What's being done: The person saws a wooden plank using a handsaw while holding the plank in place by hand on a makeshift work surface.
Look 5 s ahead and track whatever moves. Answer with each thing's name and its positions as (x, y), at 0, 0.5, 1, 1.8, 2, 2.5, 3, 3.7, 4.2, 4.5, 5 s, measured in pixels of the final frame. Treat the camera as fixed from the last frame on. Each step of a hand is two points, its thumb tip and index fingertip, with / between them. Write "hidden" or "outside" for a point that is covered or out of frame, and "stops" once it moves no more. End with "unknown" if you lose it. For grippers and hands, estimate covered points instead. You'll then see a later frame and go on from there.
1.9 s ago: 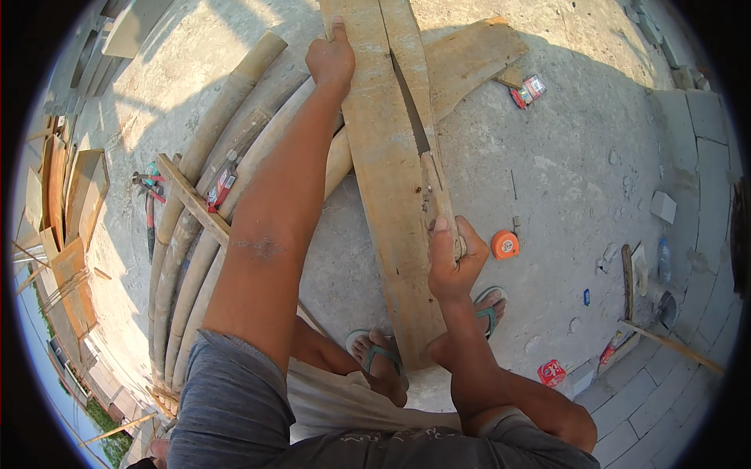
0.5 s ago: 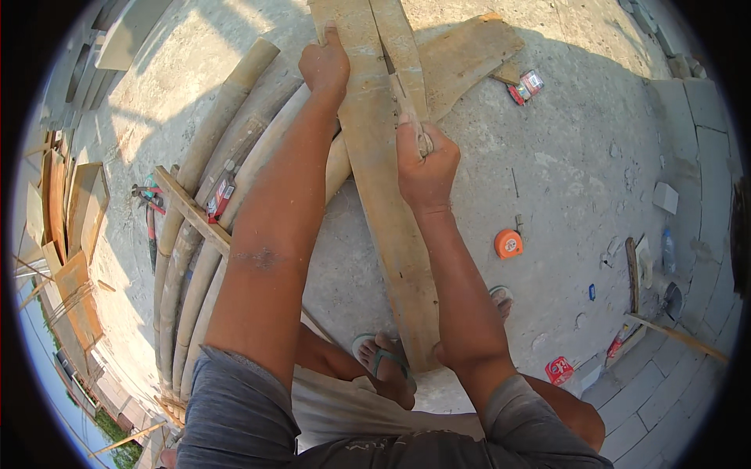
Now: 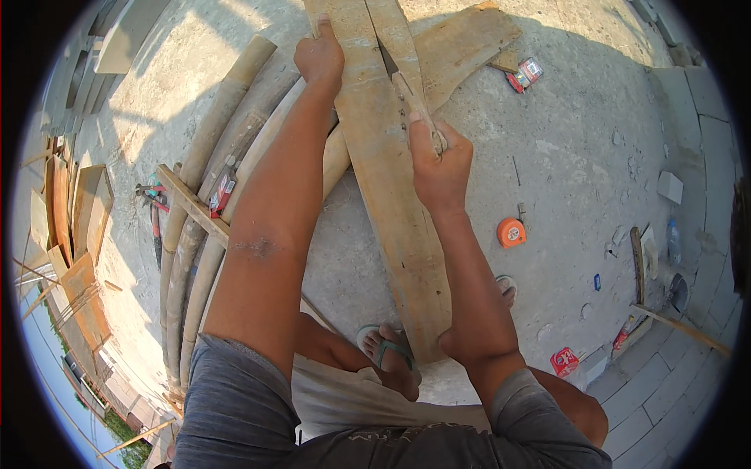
handsaw with wooden handle: (402, 88) (417, 151) (414, 153) (418, 153) (403, 88) (423, 155) (432, 165) (394, 68) (406, 80) (416, 131) (403, 78)
long wooden plank with a lengthwise cut: (380, 129) (380, 129) (377, 130) (379, 131) (382, 128) (382, 132) (391, 135) (374, 97) (381, 119) (377, 121) (383, 118)
left hand: (327, 13)/(322, 44) (316, 16)/(311, 44) (315, 21)/(310, 43) (315, 20)/(310, 42) (323, 19)/(319, 42) (314, 20)/(315, 43) (317, 17)/(318, 40) (317, 17)/(314, 42) (334, 27)/(321, 56) (327, 29)/(320, 58) (334, 27)/(325, 55)
right hand: (418, 130)/(417, 147) (429, 189)/(424, 206) (427, 189)/(423, 202) (429, 192)/(425, 203) (421, 138)/(417, 151) (430, 194)/(428, 210) (441, 204)/(435, 223) (403, 98)/(398, 114) (419, 118)/(413, 135) (426, 166)/(421, 179) (413, 119)/(410, 133)

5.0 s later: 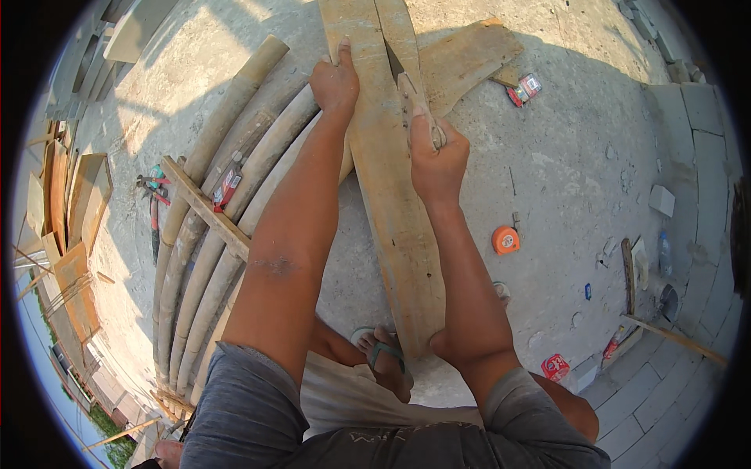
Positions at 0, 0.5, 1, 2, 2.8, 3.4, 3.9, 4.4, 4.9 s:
handsaw with wooden handle: (408, 89) (405, 77) (413, 137) (409, 84) (405, 91) (424, 163) (423, 160) (404, 96) (404, 90)
right hand: (416, 127)/(413, 141) (419, 113)/(413, 128) (423, 169)/(416, 178) (420, 122)/(415, 140) (421, 130)/(419, 149) (432, 190)/(426, 207) (432, 190)/(426, 205) (420, 136)/(417, 155) (420, 121)/(417, 142)

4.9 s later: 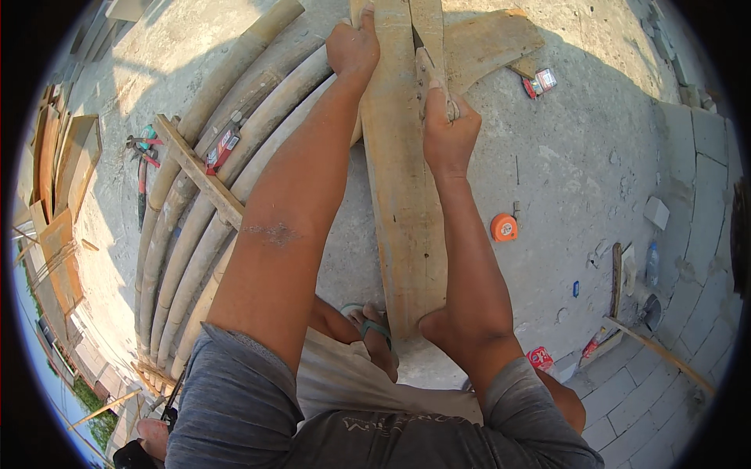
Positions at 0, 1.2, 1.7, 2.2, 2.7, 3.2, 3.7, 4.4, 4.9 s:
handsaw with wooden handle: (425, 63) (429, 70) (411, 19) (407, 29) (404, 34) (426, 76) (420, 64) (430, 91) (415, 54)
long wooden plank with a lengthwise cut: (397, 108) (399, 104) (385, 68) (388, 73) (391, 65) (387, 81) stops
left hand: (367, 10)/(348, 34) (367, 3)/(346, 25) outside outside/(337, 21) outside/(337, 21) (358, 1)/(333, 27) (373, 5)/(341, 27) (374, 11)/(339, 33) (379, 11)/(341, 35)
right hand: (438, 98)/(431, 118) (433, 92)/(424, 109) (414, 52)/(409, 64) (406, 57)/(403, 62) (402, 63)/(408, 69) (439, 100)/(426, 114) (428, 89)/(426, 99) (442, 122)/(433, 136) (426, 86)/(421, 96)

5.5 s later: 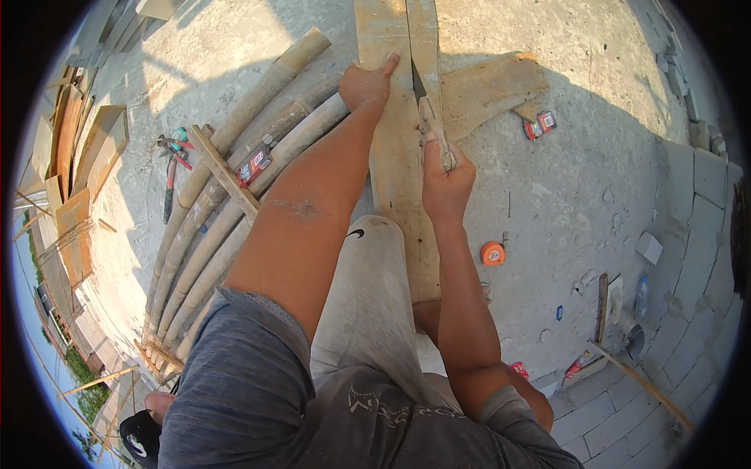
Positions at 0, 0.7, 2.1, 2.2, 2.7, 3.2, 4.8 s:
handsaw with wooden handle: (427, 111) (433, 173) (428, 102) (429, 147) (437, 187) (432, 140) (435, 137)
left hand: (402, 57)/(368, 72) (388, 58)/(352, 51) (396, 61)/(367, 71) (389, 60)/(360, 69) (387, 58)/(356, 68) (391, 57)/(362, 67) (396, 55)/(364, 64)
right hand: (429, 132)/(424, 143) (435, 198)/(430, 211) (429, 136)/(429, 155) (432, 175)/(432, 194) (437, 213)/(433, 223) (435, 187)/(434, 202) (438, 175)/(433, 188)

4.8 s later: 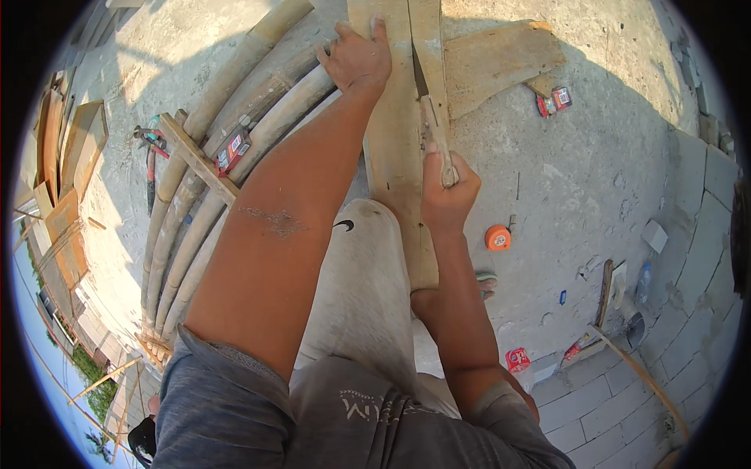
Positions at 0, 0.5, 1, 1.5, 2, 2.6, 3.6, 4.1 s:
handsaw with wooden handle: (428, 108) (416, 100) (430, 175) (428, 170) (424, 98) (422, 149) (425, 163) (423, 130)
long wooden plank with a lengthwise cut: (404, 94) (393, 92) (393, 96) (395, 95) (401, 94) (388, 96) (399, 99) (404, 99)
left hand: (380, 14)/(342, 26) (370, 24)/(333, 36) (366, 19)/(322, 28) (368, 22)/(323, 32) (380, 19)/(336, 27) (359, 15)/(317, 26) (368, 14)/(330, 27) (375, 12)/(340, 24)
right hand: (433, 153)/(427, 168) (421, 140)/(414, 152) (434, 223)/(429, 234) (429, 221)/(429, 235) (425, 134)/(425, 153) (428, 195)/(424, 215) (429, 215)/(424, 226) (420, 178)/(420, 191)

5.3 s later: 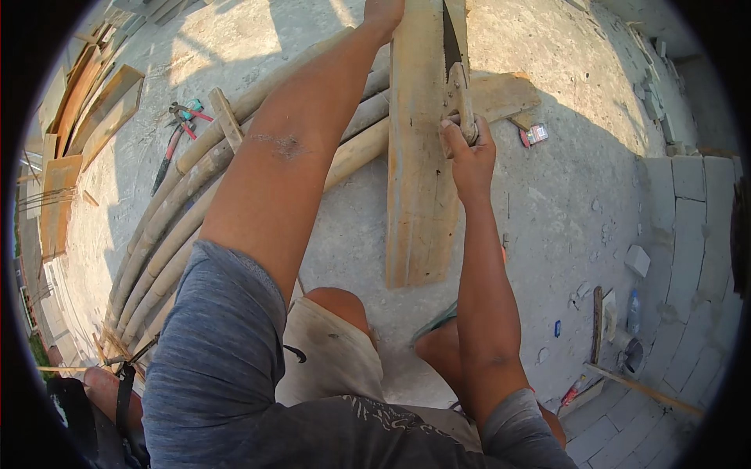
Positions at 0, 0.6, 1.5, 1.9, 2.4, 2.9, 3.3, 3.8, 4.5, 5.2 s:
handsaw with wooden handle: (456, 74) (439, 93) (456, 104) (461, 78) (458, 97) (451, 86) (451, 85) (454, 85) (453, 99) (454, 147)
long wooden plank with a lengthwise cut: (425, 80) (417, 100) (434, 109) (432, 105) (432, 103) (428, 103) (432, 100) (435, 108) (429, 110) (426, 112)
left hand: outside/(388, 0) (404, 88)/(375, 73) (416, 88)/(392, 73) (412, 96)/(387, 78) (411, 103)/(389, 83) (410, 106)/(387, 84) (424, 36)/(396, 42) (427, 41)/(396, 58) (425, 43)/(390, 55) (414, 42)/(380, 57)
right hand: (446, 122)/(450, 121) (439, 125)/(447, 122) (446, 144)/(452, 145) (459, 102)/(460, 114) (459, 133)/(460, 149) (448, 108)/(446, 127) (449, 109)/(445, 128) (455, 113)/(453, 130) (462, 122)/(456, 141) (459, 184)/(452, 197)

